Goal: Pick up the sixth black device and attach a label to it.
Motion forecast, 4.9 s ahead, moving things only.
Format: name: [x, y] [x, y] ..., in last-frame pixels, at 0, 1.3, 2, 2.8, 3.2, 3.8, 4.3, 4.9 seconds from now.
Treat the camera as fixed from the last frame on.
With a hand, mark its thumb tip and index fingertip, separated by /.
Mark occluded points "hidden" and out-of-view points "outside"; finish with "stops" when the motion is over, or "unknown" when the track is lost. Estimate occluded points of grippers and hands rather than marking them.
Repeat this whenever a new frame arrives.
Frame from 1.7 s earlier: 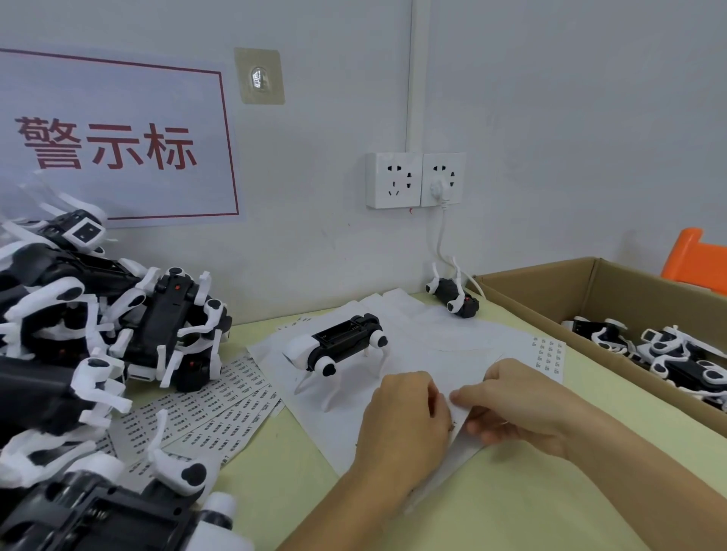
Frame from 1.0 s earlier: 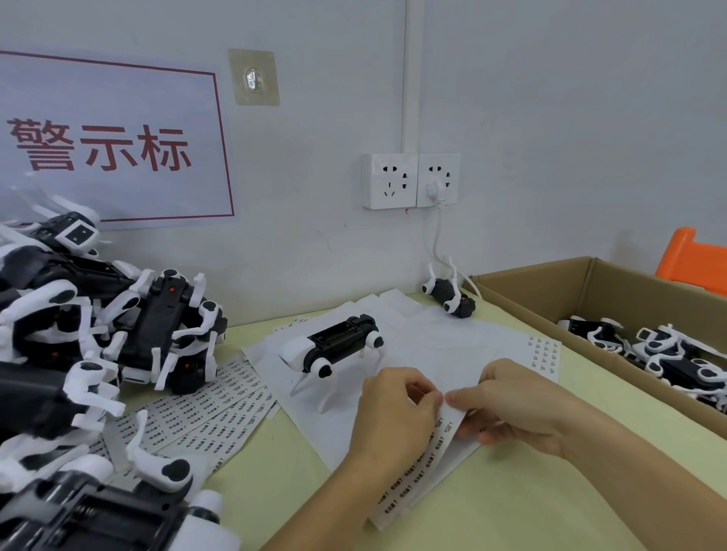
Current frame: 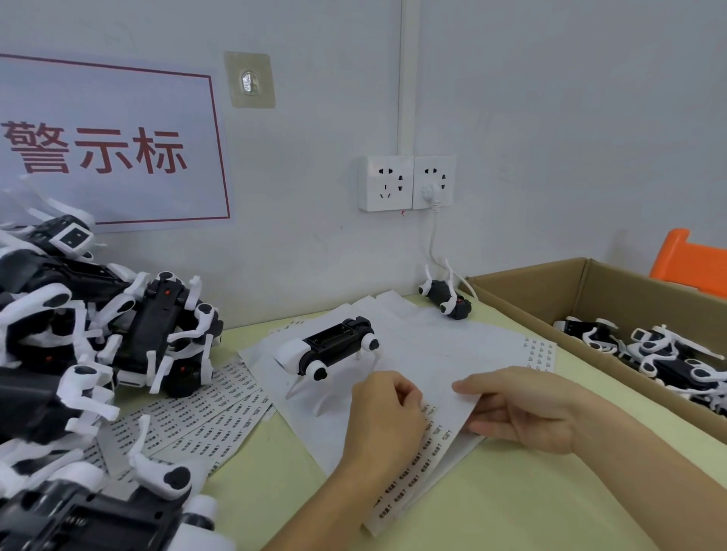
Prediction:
left hand: [409, 389]/[423, 404] [419, 383]/[418, 400] [421, 388]/[417, 403] [421, 388]/[428, 405] [418, 389]/[414, 408] [415, 390]/[440, 400] [400, 392]/[424, 394] [424, 408]/[430, 412]
right hand: [449, 396]/[445, 397] [434, 401]/[450, 418] [439, 402]/[443, 415] [436, 398]/[427, 400] [437, 401]/[438, 413] [442, 396]/[434, 397] [442, 397]/[434, 399] [467, 397]/[466, 391]

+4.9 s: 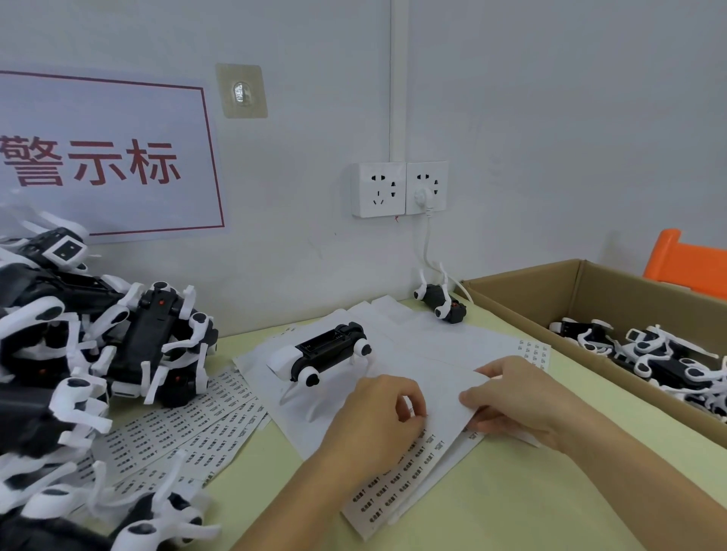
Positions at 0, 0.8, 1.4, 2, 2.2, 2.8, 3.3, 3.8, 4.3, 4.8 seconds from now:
small white label sticker: hidden hidden hidden hidden [423, 404] [407, 383] [408, 389] [417, 385] [418, 372] [413, 371]
left hand: [419, 413]/[425, 418] [421, 420]/[418, 436] [416, 389]/[419, 398] [402, 402]/[412, 417] [410, 399]/[411, 417] [398, 381]/[402, 391] [400, 390]/[401, 396] [403, 418]/[408, 414] [377, 372]/[379, 342] [321, 346]/[319, 330]
right hand: [462, 402]/[461, 395] [429, 418]/[430, 419] [425, 407]/[420, 402] [424, 410]/[429, 411] [426, 409]/[424, 415] [466, 384]/[478, 401] [421, 389]/[407, 397] [414, 388]/[420, 412] [422, 367]/[418, 379] [416, 362]/[415, 373]

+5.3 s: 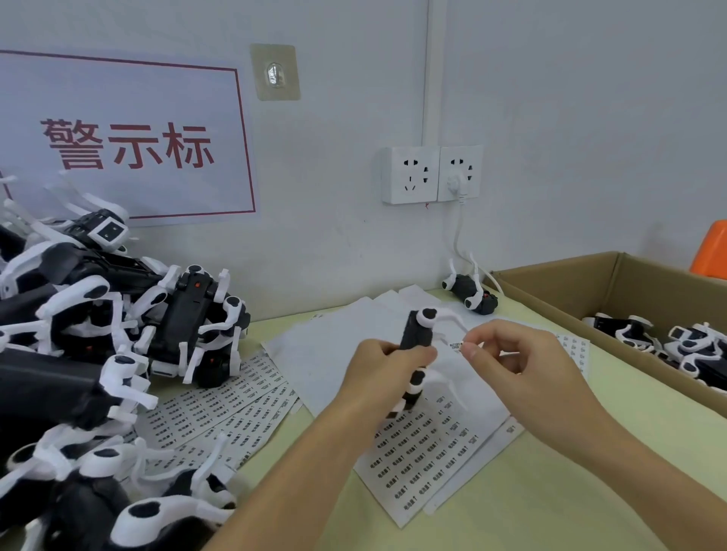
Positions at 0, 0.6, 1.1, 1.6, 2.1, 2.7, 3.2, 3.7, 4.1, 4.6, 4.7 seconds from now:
black robot dog with white legs: [411, 358] [433, 372] [437, 374] [437, 373] [438, 373] [438, 373] [440, 373] [441, 374] [440, 373] [427, 372] [426, 373]
small white label sticker: [456, 345] [460, 358] [458, 359] [456, 359] [455, 357] [454, 356] [455, 356] [456, 357] [454, 357] [440, 352] [439, 352]
left hand: [433, 348]/[421, 359] [463, 373]/[445, 312] [457, 370]/[448, 312] [459, 365]/[447, 311] [457, 361]/[445, 311] [453, 358]/[445, 311] [456, 361]/[451, 311] [457, 362]/[455, 312] [454, 364]/[451, 313] [422, 374]/[446, 318] [421, 375]/[445, 318]
right hand: [460, 345]/[461, 357] [465, 352]/[470, 370] [466, 354]/[473, 371] [465, 351]/[466, 367] [464, 351]/[464, 365] [461, 351]/[464, 360] [461, 351]/[466, 358] [464, 353]/[466, 359] [463, 349]/[483, 359] [483, 387]/[427, 349] [483, 387]/[424, 347]

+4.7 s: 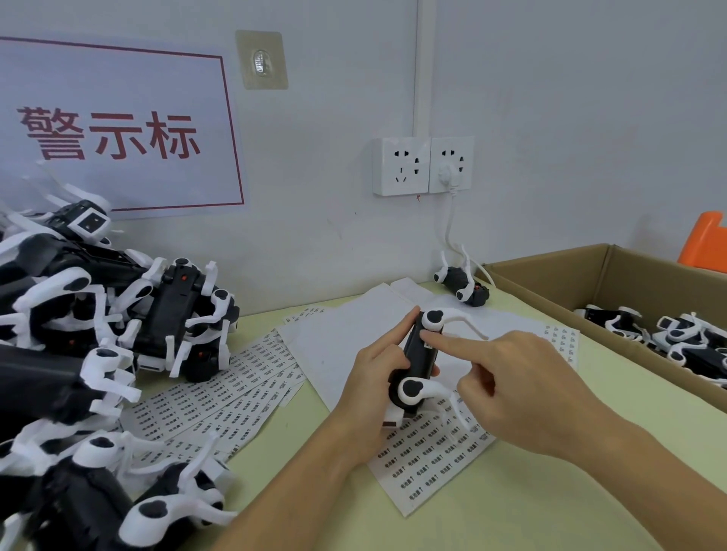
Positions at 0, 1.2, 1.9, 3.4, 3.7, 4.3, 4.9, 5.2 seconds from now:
black robot dog with white legs: [416, 362] [408, 359] [407, 352] [423, 360] [427, 362] [420, 360] [414, 353] [430, 356]
small white label sticker: [428, 342] [419, 338] [415, 332] hidden hidden [434, 342] [427, 335] [446, 342]
left hand: [411, 365]/[435, 308] [406, 366]/[428, 308] [403, 357]/[418, 327] [434, 348]/[433, 326] [425, 344]/[436, 323] [414, 337]/[432, 324] [407, 349]/[412, 335] [421, 345]/[429, 339]
right hand: [472, 375]/[414, 337] [464, 375]/[409, 329] [466, 348]/[442, 358] [433, 335]/[419, 355] [430, 337]/[422, 358] [426, 348]/[416, 361] [477, 330]/[459, 355] [452, 324]/[449, 287]

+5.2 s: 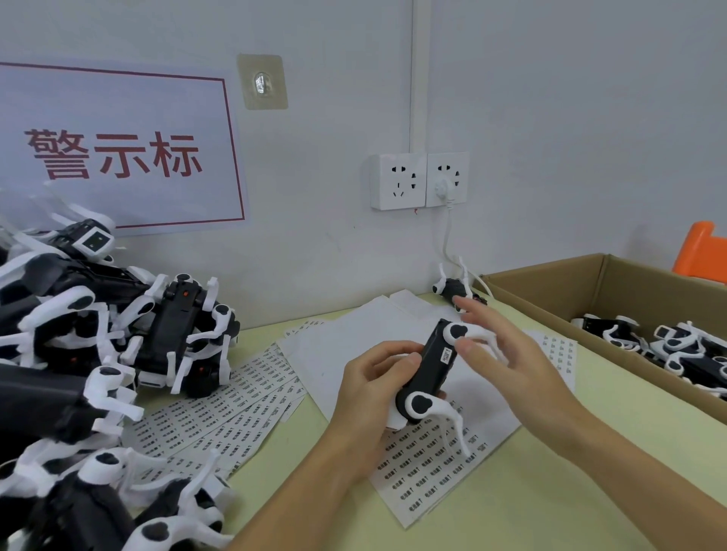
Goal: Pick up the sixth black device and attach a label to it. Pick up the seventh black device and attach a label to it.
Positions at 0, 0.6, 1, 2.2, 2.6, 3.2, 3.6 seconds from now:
black robot dog with white legs: [429, 370] [430, 354] [426, 342] [428, 348] [531, 308] outside hidden
small white label sticker: [445, 356] [449, 351] [443, 346] [446, 341] [552, 317] hidden hidden
left hand: [420, 359]/[428, 353] [379, 339]/[387, 325] [409, 335]/[397, 326] [387, 333]/[393, 335] [401, 343]/[403, 339] [401, 350]/[416, 345] [415, 378]/[438, 381]
right hand: [450, 338]/[447, 302] [459, 341]/[460, 334] [453, 343]/[469, 336] [458, 339]/[442, 359] [556, 309]/[539, 322] [702, 328]/[698, 311] [476, 366]/[455, 361]

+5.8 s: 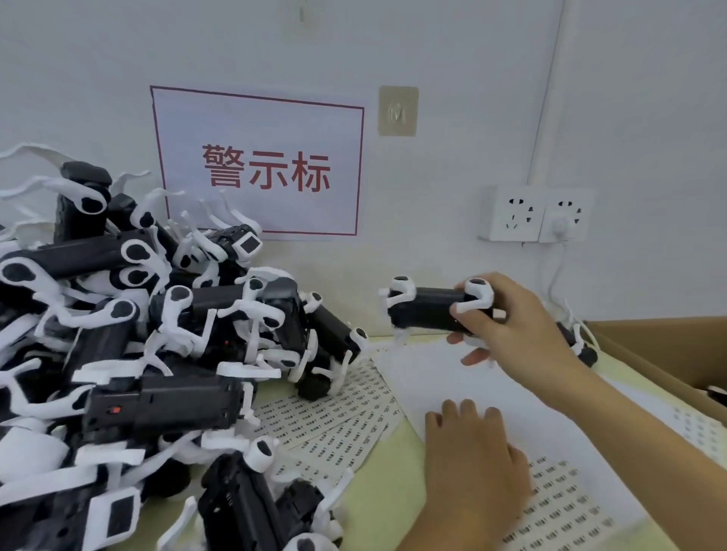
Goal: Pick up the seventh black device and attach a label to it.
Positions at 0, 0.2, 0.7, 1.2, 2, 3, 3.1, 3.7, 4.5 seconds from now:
white sheet of printed labels: [511, 437] [511, 437] [511, 437] [517, 448] stops

